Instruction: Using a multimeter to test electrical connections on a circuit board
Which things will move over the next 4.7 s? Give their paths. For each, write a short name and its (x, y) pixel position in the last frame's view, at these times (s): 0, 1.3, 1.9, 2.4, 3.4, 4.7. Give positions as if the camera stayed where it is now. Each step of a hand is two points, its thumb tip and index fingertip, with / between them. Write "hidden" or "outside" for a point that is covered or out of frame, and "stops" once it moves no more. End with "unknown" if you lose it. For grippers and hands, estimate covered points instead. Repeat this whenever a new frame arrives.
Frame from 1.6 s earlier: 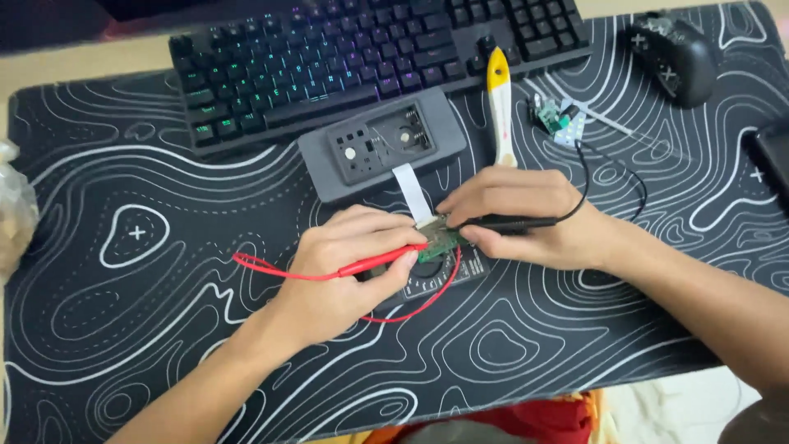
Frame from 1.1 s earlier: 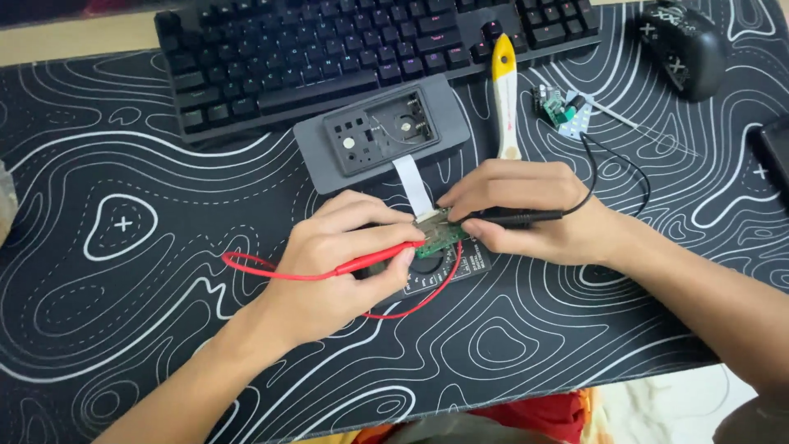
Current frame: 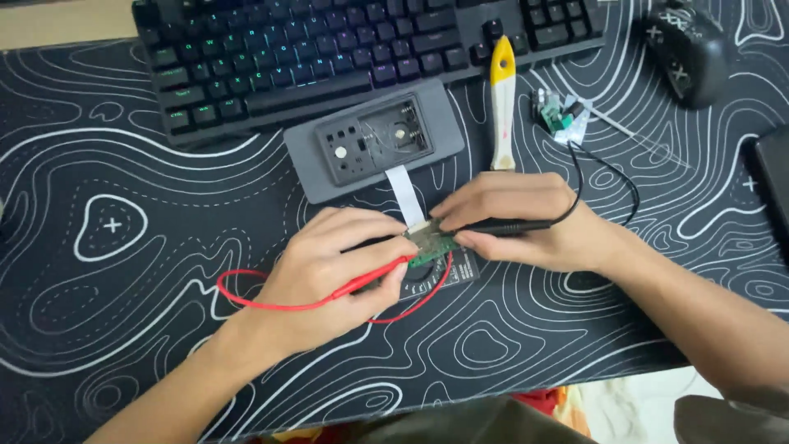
red multimeter probe: (372, 275) (371, 276) (377, 301) (375, 306) (372, 307) (377, 287)
black multimeter probe: (504, 227) (512, 223) (513, 247) (512, 247) (512, 251) (509, 253)
right hand: (460, 243)/(441, 222) (465, 240)/(450, 221) (468, 240)/(457, 225) (470, 244)/(455, 229) (462, 246)/(450, 233) (460, 246)/(448, 233)

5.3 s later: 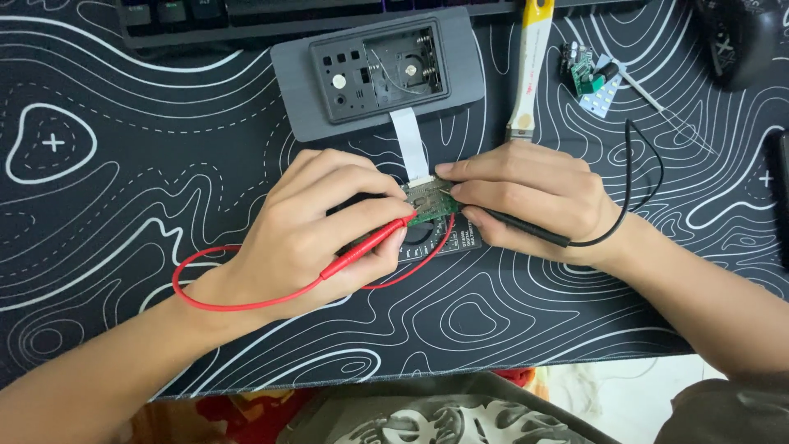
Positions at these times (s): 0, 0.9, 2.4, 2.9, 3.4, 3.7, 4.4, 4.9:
red multimeter probe: (366, 245) (365, 236) (359, 226) stops

